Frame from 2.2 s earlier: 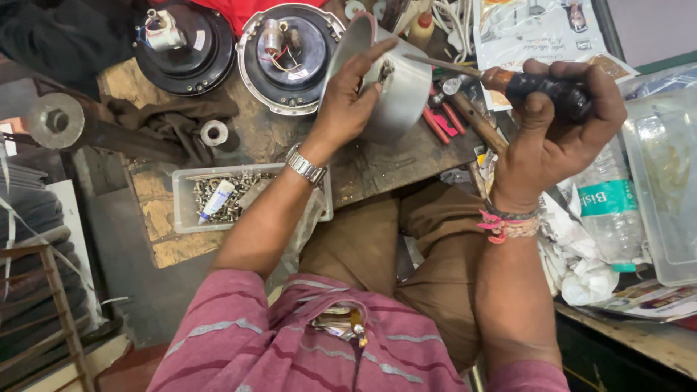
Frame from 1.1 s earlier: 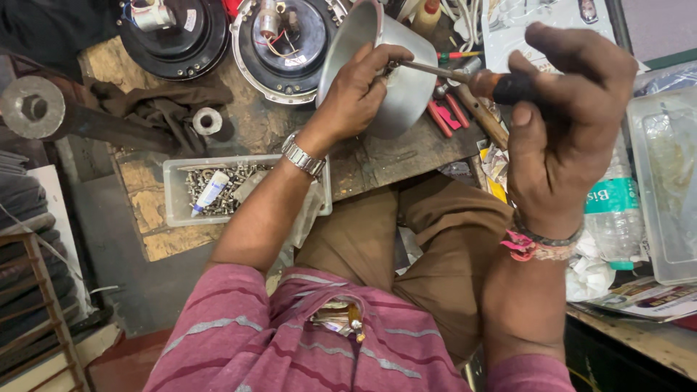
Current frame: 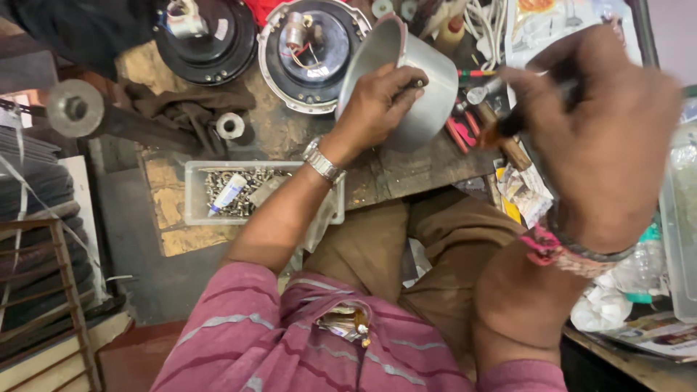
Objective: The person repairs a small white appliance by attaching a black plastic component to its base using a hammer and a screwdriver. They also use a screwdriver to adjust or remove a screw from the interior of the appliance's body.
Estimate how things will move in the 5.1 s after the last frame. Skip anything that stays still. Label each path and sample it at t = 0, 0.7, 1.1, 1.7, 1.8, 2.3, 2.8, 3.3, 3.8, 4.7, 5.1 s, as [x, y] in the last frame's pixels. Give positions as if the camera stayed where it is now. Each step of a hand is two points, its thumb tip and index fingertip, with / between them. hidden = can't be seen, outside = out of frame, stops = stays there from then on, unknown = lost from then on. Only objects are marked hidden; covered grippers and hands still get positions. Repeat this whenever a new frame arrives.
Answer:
screwdriver with black and amber handle: [510, 123] [490, 95] [485, 94] [485, 94] [485, 94] [485, 94] [485, 94] [485, 94] [482, 87] [456, 217] [455, 216]
left hand: [420, 94]/[422, 80] [424, 112]/[424, 71] [418, 131]/[414, 111] [428, 122]/[419, 101] [428, 122]/[419, 100] [426, 119]/[422, 92] [424, 119]/[423, 89] [423, 120]/[426, 88] [426, 117]/[441, 83] [440, 132]/[451, 102] [439, 139]/[450, 109]
right hand: [515, 87]/[539, 76] [494, 113]/[508, 96] [571, 83]/[541, 56] [442, 107]/[448, 124] [439, 102]/[446, 116] [435, 108]/[443, 110] [438, 109]/[444, 109] [437, 104]/[446, 117] [470, 103]/[490, 85] [461, 242]/[455, 224] [467, 242]/[452, 227]

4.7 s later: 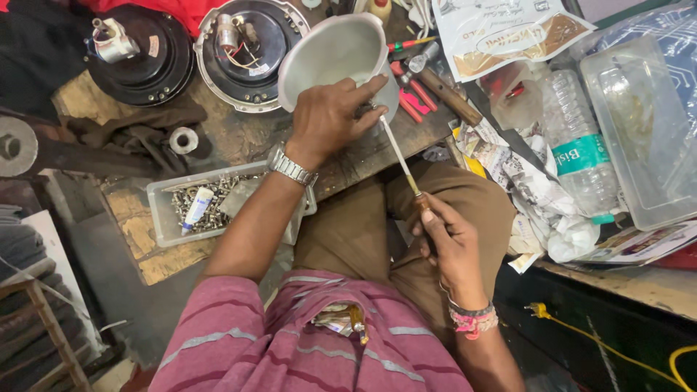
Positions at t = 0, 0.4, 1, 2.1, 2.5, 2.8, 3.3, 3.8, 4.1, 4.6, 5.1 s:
screwdriver with black and amber handle: [415, 191] [413, 190] [418, 195] [427, 202] [418, 194] [430, 201] [429, 198] [429, 194] [429, 191] [420, 197] [420, 197]
left hand: [383, 112]/[385, 79] [383, 119]/[386, 87] [384, 132]/[391, 108] [387, 139]/[393, 114] [390, 142]/[394, 116] [388, 136]/[390, 112] [382, 139]/[390, 117] stops
right hand: [429, 214]/[421, 198] [434, 212]/[419, 202] [440, 214]/[423, 203] [448, 219]/[431, 208] [425, 227]/[435, 195] [443, 231]/[442, 209] [444, 221]/[438, 202] [437, 218]/[451, 185] [435, 217]/[439, 191] [433, 215]/[432, 191] [433, 221]/[427, 197]

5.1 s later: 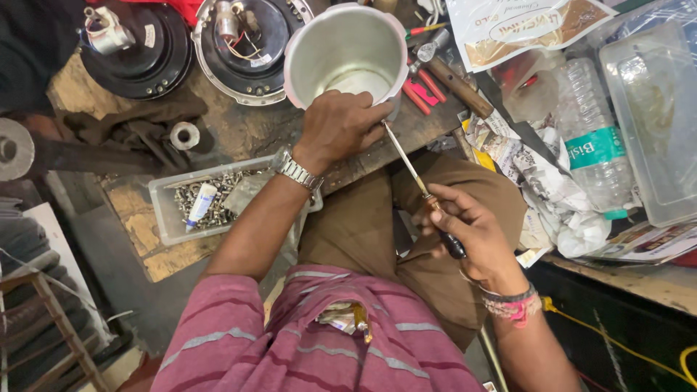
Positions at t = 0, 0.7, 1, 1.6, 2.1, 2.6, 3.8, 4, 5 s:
screwdriver with black and amber handle: [425, 191] [428, 191] [429, 179] [423, 189] [422, 190] [429, 172] [424, 53] [416, 47] [403, 72]
left hand: [385, 127]/[388, 109] [385, 131]/[388, 111] [387, 132]/[389, 114] [383, 127]/[386, 108] [383, 127]/[385, 110] [384, 123]/[389, 105] [373, 123]/[376, 97] [373, 119]/[368, 109] [370, 119]/[361, 112]
right hand: [438, 215]/[432, 190] [446, 205]/[430, 186] [433, 206]/[432, 181] [438, 209]/[429, 190] [436, 207]/[426, 189] [437, 205]/[437, 174] [433, 56]/[432, 24] [427, 54]/[427, 37] [385, 117]/[399, 117]

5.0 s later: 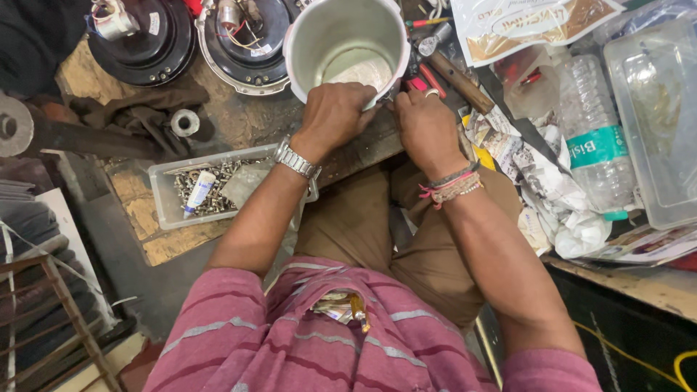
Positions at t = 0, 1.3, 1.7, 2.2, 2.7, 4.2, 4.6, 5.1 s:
screwdriver with black and amber handle: [411, 63] [417, 55] [442, 116] [408, 182] stops
left hand: [376, 110]/[367, 104] [389, 120]/[374, 96] [392, 114]/[369, 99] [390, 115]/[371, 99] [384, 118]/[368, 100] [380, 123]/[367, 106] [385, 122]/[370, 103] [386, 121]/[370, 105]
right hand: [392, 109]/[405, 110] [412, 63]/[412, 39] [432, 166]/[449, 130] [416, 203]/[405, 190] [426, 209]/[405, 201] [412, 211]/[419, 190] [418, 207]/[425, 183] [413, 208]/[422, 188]

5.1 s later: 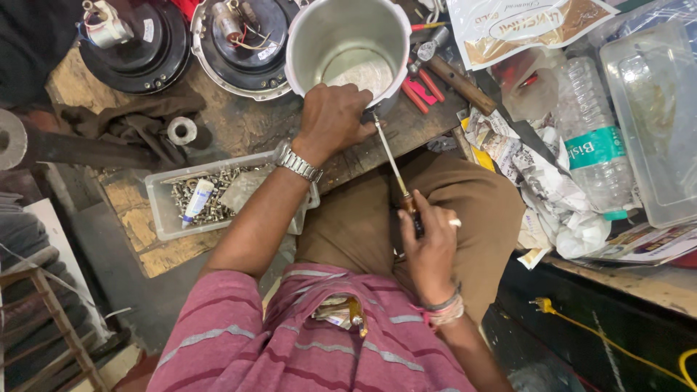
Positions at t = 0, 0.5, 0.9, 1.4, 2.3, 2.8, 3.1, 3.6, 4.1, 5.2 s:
screwdriver with black and amber handle: [403, 189] [396, 190] [398, 189] [406, 189] [404, 189] [410, 186] [443, 156] [460, 121] [456, 124] [451, 126]
left hand: [378, 125]/[361, 109] [379, 128]/[364, 110] [380, 128]/[362, 112] [376, 129]/[361, 111] [377, 129]/[361, 111] [381, 130]/[360, 111] [377, 139]/[363, 100] [372, 125]/[377, 127] stops
right hand: [406, 211]/[415, 191] [399, 215]/[404, 192] [406, 207]/[402, 190] [411, 207]/[414, 183] [414, 205]/[403, 188] [405, 201]/[418, 173] [435, 179]/[454, 151] [451, 147]/[467, 123] [448, 147]/[462, 123] [446, 149]/[459, 126]

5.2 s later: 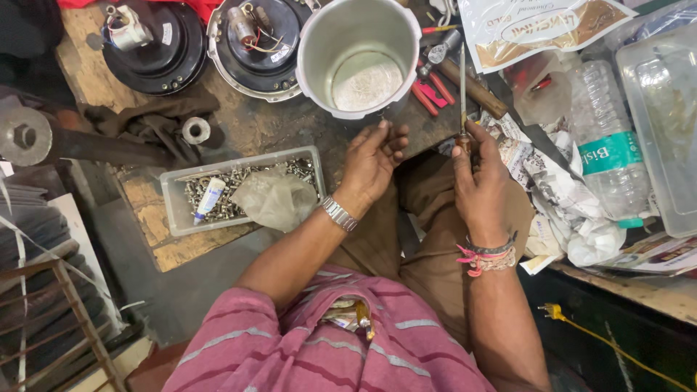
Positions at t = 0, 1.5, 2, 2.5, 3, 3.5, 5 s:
screwdriver with black and amber handle: [463, 124] [461, 125] [461, 126] [460, 126] [459, 126] [464, 123] [433, 56]
left hand: [381, 123]/[389, 125] [380, 122]/[388, 122] [378, 122]/[389, 122] [375, 122]/[387, 121] [374, 123]/[386, 121] [361, 143]/[368, 141] [322, 120]/[295, 105]
right hand: [457, 148]/[471, 125] [456, 147]/[470, 125] [456, 149]/[469, 125] [455, 150]/[469, 126] [454, 150]/[466, 127] [460, 149]/[474, 124] [435, 84]/[443, 38]

